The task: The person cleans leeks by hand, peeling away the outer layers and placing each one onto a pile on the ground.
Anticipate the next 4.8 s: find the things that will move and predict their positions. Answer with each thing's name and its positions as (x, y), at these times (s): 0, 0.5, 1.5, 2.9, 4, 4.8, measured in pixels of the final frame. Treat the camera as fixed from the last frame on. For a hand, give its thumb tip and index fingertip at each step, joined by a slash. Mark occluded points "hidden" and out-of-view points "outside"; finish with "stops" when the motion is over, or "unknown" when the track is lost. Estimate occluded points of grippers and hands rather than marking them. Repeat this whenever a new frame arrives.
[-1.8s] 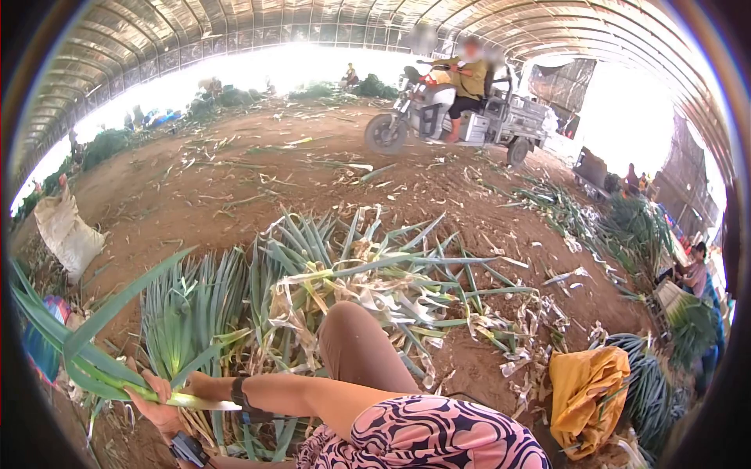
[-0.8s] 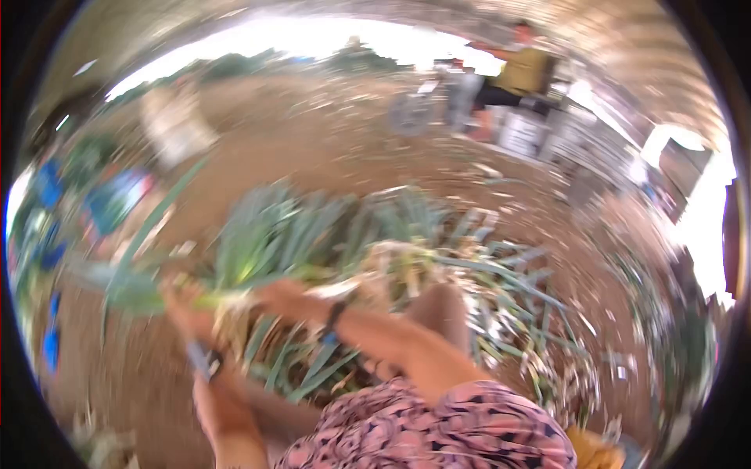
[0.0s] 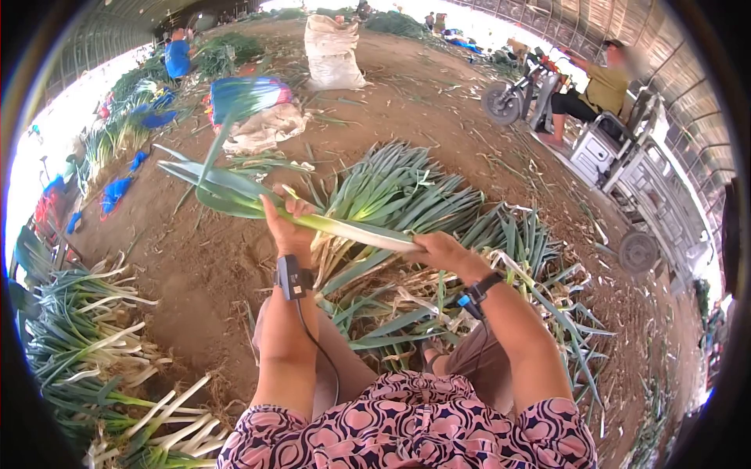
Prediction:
leek with long white stem and drooping leaf: (287, 215) (272, 221) (267, 230) (279, 249) (230, 229) (86, 358)
left hand: (261, 196)/(280, 189) (266, 196)/(275, 199) (253, 209)/(260, 205) (266, 226)/(272, 237) (224, 223)/(231, 237) (64, 340)/(69, 343)
right hand: (407, 254)/(419, 251) (403, 257)/(414, 257) (406, 280)/(406, 284) (495, 238)/(495, 231) (354, 267)/(357, 265) (237, 290)/(241, 284)

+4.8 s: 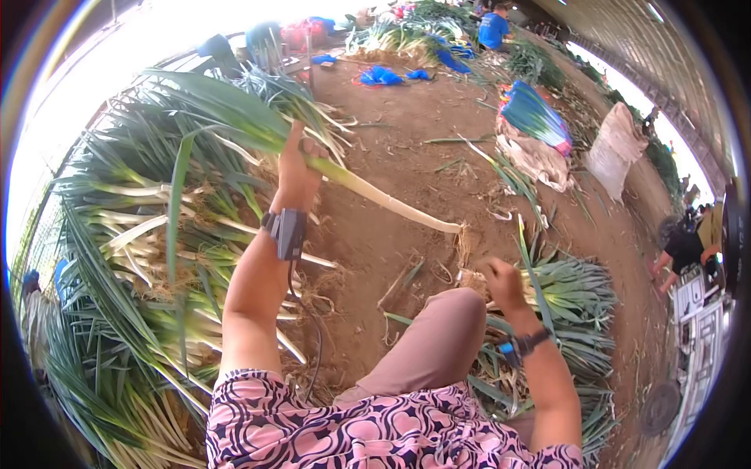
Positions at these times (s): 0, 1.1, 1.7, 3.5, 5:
leek with long white stem and drooping leaf: (305, 157) (121, 172) hidden hidden hidden
left hand: (301, 123)/(302, 131) (117, 146)/(124, 150) (505, 230)/(505, 235) (544, 310)/(539, 313) (526, 332)/(534, 324)
right hand: (484, 267)/(487, 266) (580, 330)/(582, 332) (552, 345)/(550, 349) (521, 354)/(526, 352) (518, 350)/(522, 348)

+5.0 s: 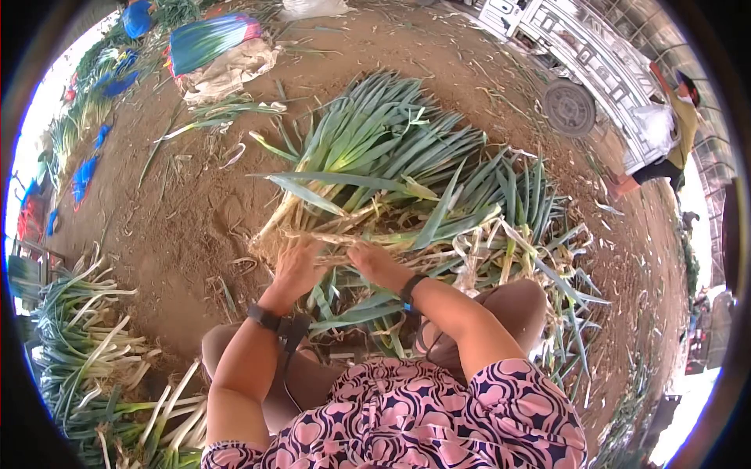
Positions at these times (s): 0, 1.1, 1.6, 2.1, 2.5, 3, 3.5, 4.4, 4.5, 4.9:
thick leek with fanned green leaves: (393, 243) (391, 140) (433, 132) (414, 110) (336, 175) (307, 230) (247, 229) (262, 219) (259, 216) (255, 225)
left hand: (321, 262)/(321, 244) (295, 288)/(290, 272) (366, 287)/(354, 275) (389, 288)/(377, 268) (333, 240)/(333, 228) (285, 232)/(291, 226) (244, 227)/(241, 222) (269, 218)/(260, 210) (270, 218)/(262, 208) (279, 219)/(269, 211)
right hand: (352, 262)/(353, 256) (402, 147)/(392, 142) (432, 167)/(417, 144) (439, 158)/(405, 154) (368, 187)/(364, 186) (348, 188)/(357, 183) (555, 203)/(558, 202) (357, 226)/(352, 220) (355, 229)/(353, 222) (326, 244)/(337, 236)

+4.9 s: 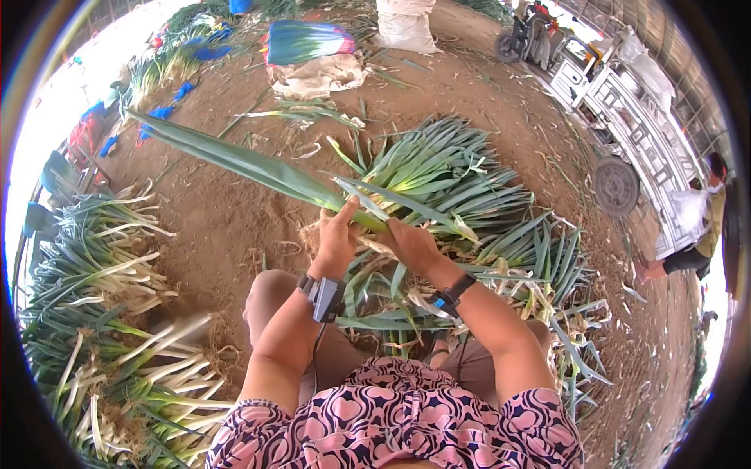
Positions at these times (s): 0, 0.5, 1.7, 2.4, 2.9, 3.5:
thick leek with fanned green leaves: (331, 200) (331, 199) (307, 200) (316, 202) (330, 199) (375, 209)
left hand: (353, 201)/(346, 194) (357, 206)/(350, 194) (325, 201)/(318, 194) (324, 208)/(325, 186) (345, 214)/(347, 186) (366, 208)/(365, 210)
right hand: (383, 233)/(393, 232) (373, 230)/(377, 223) (391, 236)/(392, 243) (385, 237)/(389, 245) (390, 236)/(389, 237) (377, 204)/(381, 203)

